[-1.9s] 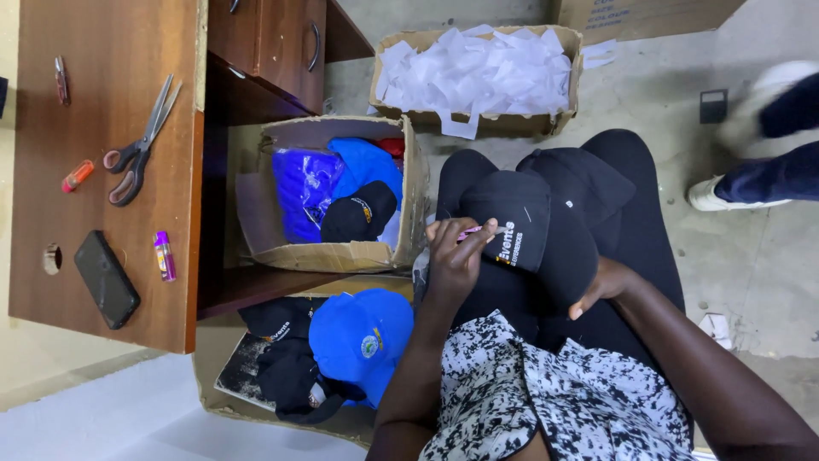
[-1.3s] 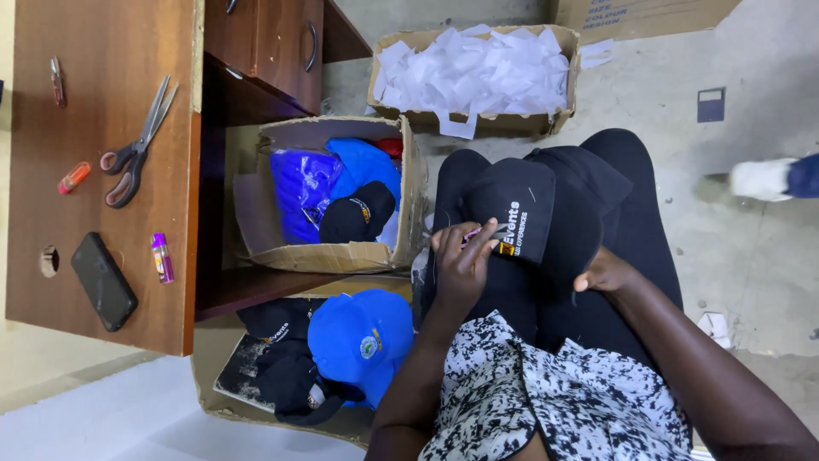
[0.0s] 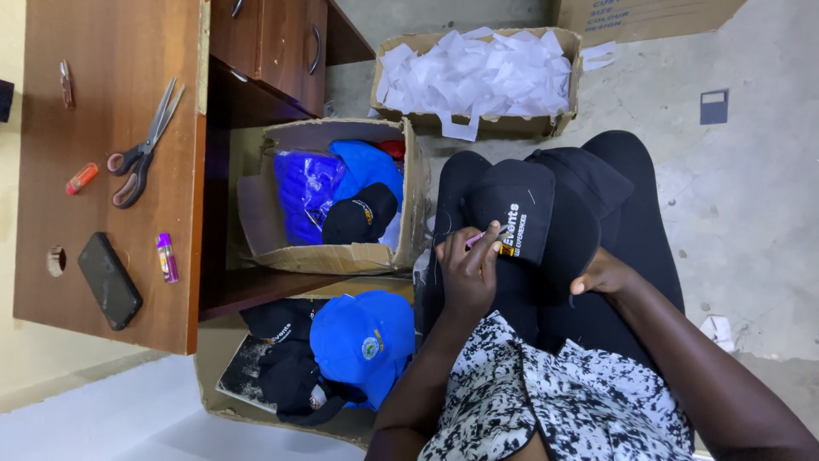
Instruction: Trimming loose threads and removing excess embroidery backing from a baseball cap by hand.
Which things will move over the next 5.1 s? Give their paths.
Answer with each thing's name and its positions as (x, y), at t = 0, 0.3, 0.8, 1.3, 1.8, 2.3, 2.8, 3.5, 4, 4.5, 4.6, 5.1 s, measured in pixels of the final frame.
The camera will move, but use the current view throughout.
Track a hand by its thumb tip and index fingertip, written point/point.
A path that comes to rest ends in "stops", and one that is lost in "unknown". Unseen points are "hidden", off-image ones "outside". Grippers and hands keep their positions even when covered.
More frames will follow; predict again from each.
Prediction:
right hand: (572, 291)/(547, 247) (573, 292)/(550, 252) (575, 292)/(553, 256) (573, 290)/(550, 248) (584, 245)/(559, 219) (590, 220)/(558, 209) (583, 221)/(552, 209) (579, 229)/(554, 206) (582, 228)/(558, 212) (583, 226)/(559, 218) (583, 224)/(560, 216) (589, 220)/(558, 211)

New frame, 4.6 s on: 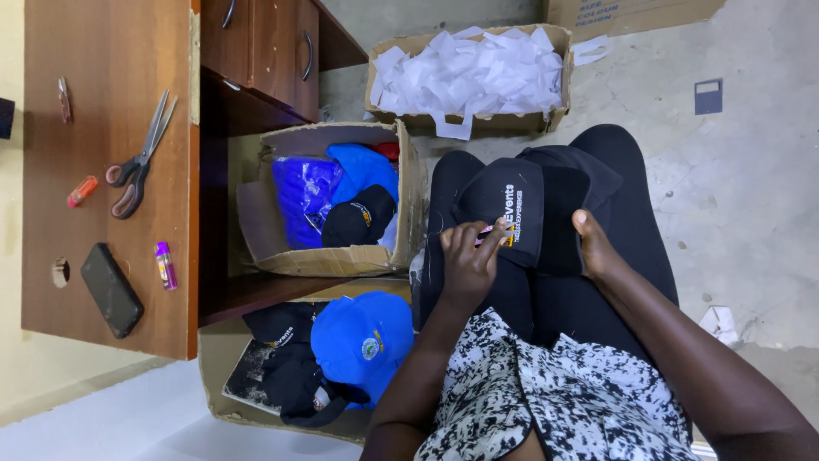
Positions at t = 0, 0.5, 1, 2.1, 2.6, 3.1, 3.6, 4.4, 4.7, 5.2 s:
pink thread snips: (489, 230) (489, 230) (490, 233) (474, 241) (485, 243) (490, 244) stops

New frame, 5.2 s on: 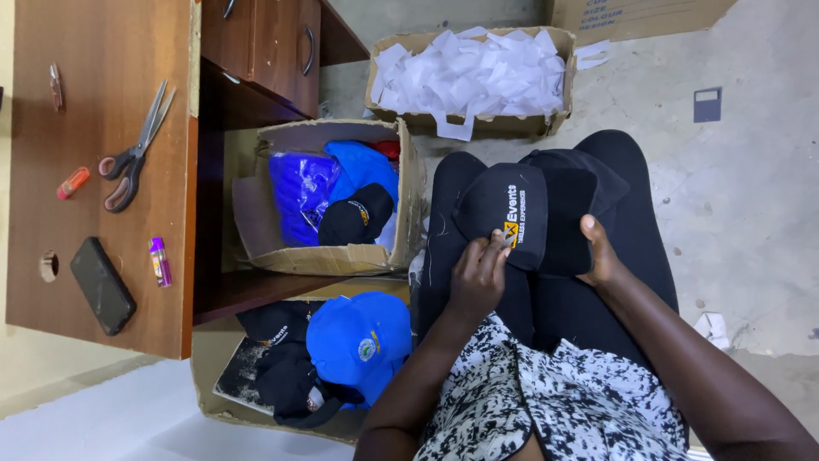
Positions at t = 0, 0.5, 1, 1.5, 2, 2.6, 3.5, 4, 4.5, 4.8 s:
black cap with Events logo: (525, 218) (525, 218) (525, 218) (526, 216) (526, 219) (520, 228) (521, 234) (516, 228) (421, 259) (298, 346)
black cap with Events logo: (589, 169) (589, 169) (589, 169) (589, 169) (589, 169) (589, 169) (589, 169) (589, 169) (518, 186) (518, 190)
pink thread snips: (496, 243) (493, 238) (495, 240) (496, 239) (488, 236) (477, 236) (462, 236) (440, 249) (434, 238) (430, 231)
left hand: (508, 248)/(501, 234) (501, 246)/(493, 229) (503, 242)/(495, 229) (504, 241)/(501, 228) (496, 241)/(487, 223) (473, 247)/(480, 231) (455, 249)/(461, 234) (437, 228)/(439, 214) (338, 247)/(353, 242) (281, 309)/(287, 309)
right hand: (591, 217)/(553, 207) (594, 219)/(554, 212) (584, 237)/(551, 217) (587, 239)/(556, 217) (597, 220)/(560, 210) (573, 275)/(549, 236) (569, 271)/(554, 241) (537, 242)/(533, 214) (522, 243)/(523, 215) (531, 237)/(529, 225)

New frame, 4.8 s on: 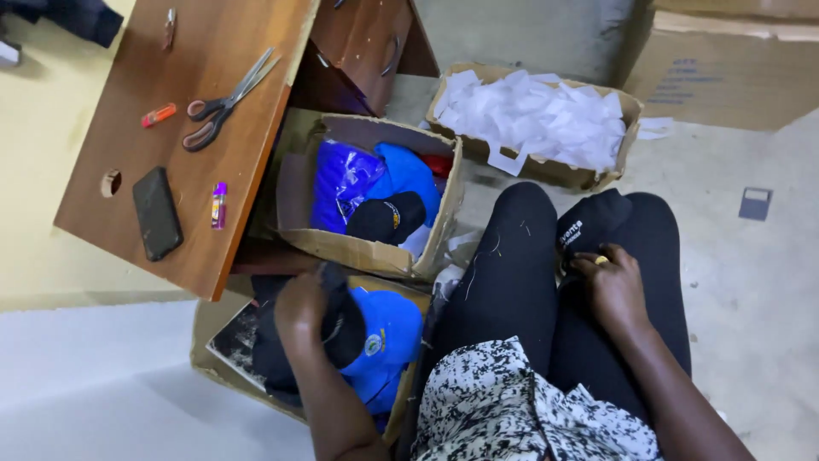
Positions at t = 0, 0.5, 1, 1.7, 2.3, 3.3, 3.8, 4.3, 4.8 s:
black cap with Events logo: (320, 327) (297, 328) stops
black cap with Events logo: (591, 227) (594, 248) (595, 239) (577, 247) (581, 252) (575, 245) (573, 244) stops
pink thread snips: (481, 246) (480, 233) (507, 242) (508, 258) (511, 264) (553, 272) stops
left hand: (314, 285)/(317, 287) (481, 234)/(492, 225) (521, 238)/(521, 225) (515, 260)/(524, 242) (515, 263)/(525, 249) (559, 282)/(555, 253) stops
right hand: (572, 277)/(573, 265) (612, 287)/(593, 284) (636, 271)/(650, 249) (600, 319)/(589, 278) (586, 320)/(581, 273) (578, 335)/(582, 271) (570, 336)/(575, 271) stops

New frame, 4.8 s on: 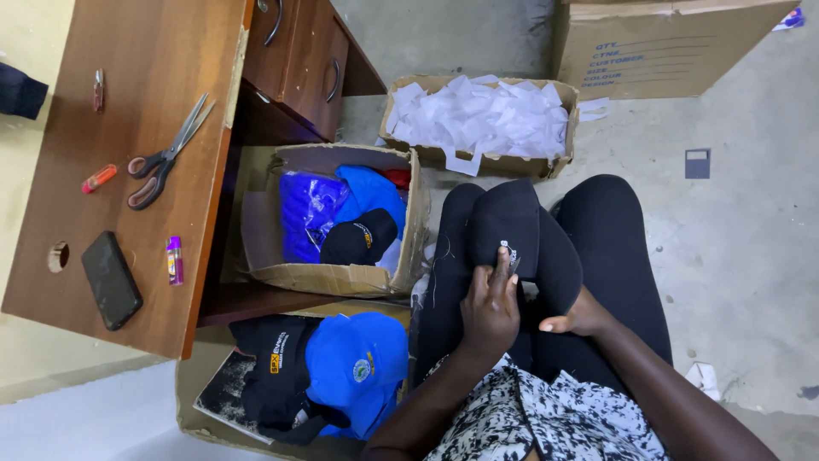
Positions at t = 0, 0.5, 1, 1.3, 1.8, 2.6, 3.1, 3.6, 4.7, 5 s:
right hand: (546, 327)/(540, 269) (548, 327)/(540, 273) (550, 327)/(542, 269) (551, 326)/(545, 269) (551, 329)/(545, 275) (552, 329)/(545, 274) (551, 332)/(543, 276) (557, 334)/(546, 277) (566, 338)/(546, 279) (570, 335)/(547, 276)

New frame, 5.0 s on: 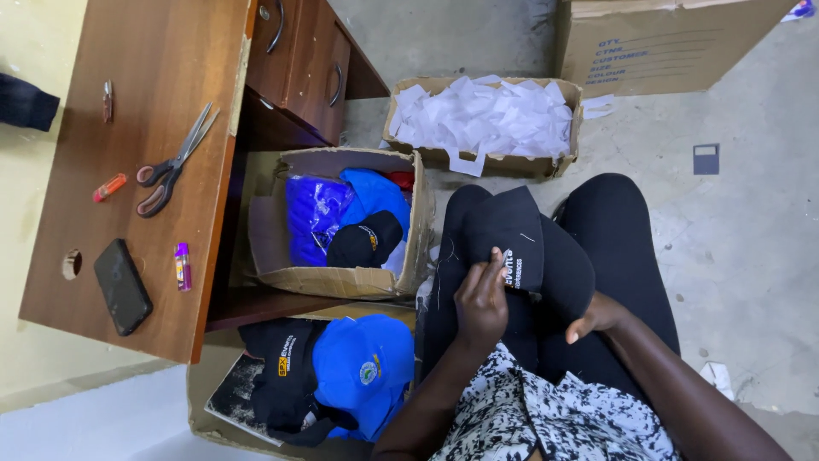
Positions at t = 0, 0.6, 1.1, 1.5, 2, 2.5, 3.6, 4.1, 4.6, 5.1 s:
left hand: (506, 270)/(502, 250) (504, 277)/(501, 256) (500, 275)/(502, 253) (499, 273)/(504, 254) (502, 266)/(510, 255) (501, 265)/(508, 254) (507, 278)/(505, 261) (514, 276)/(513, 259) (507, 272)/(511, 260) (517, 276)/(516, 263)
right hand: (573, 334)/(550, 276) (581, 329)/(558, 270) (582, 327)/(558, 270) (585, 326)/(560, 270) (584, 322)/(558, 269) (586, 324)/(559, 272) (583, 310)/(558, 261) (581, 306)/(556, 258) (581, 308)/(557, 260) (582, 279)/(560, 250)

